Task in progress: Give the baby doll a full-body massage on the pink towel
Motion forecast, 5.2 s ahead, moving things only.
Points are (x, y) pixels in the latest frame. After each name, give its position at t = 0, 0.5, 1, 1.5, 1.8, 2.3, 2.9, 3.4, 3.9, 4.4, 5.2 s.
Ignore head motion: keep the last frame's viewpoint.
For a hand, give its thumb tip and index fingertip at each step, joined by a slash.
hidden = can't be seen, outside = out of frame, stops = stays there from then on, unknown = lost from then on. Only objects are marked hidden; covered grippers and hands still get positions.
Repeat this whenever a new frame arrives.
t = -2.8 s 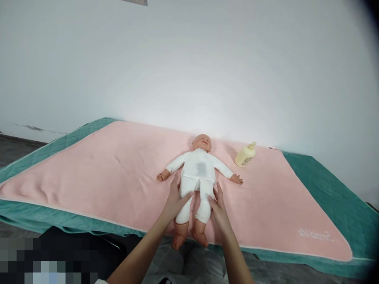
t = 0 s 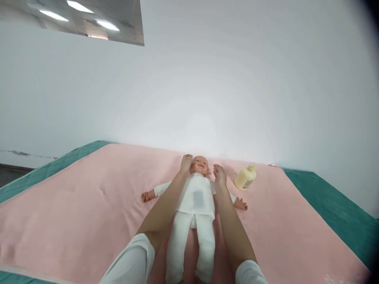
right hand: (215, 167)/(216, 165) (206, 159)/(204, 161) (203, 161)/(205, 159) stops

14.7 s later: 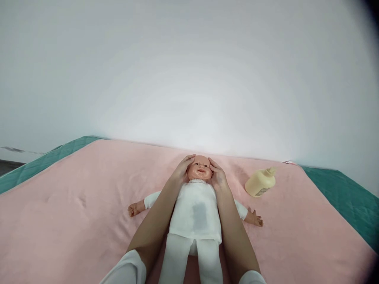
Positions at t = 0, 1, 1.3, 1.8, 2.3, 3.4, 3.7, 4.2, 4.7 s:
left hand: (195, 159)/(195, 156) (199, 178)/(189, 159) (198, 177)/(191, 159) (199, 177)/(190, 159) (196, 175)/(190, 158) unknown
right hand: (208, 164)/(209, 159) (200, 180)/(211, 163) (200, 178)/(211, 163) (202, 178)/(211, 163) (206, 177)/(211, 163) (201, 178)/(211, 162) (202, 177)/(210, 162) (205, 176)/(210, 162) (208, 176)/(210, 162)

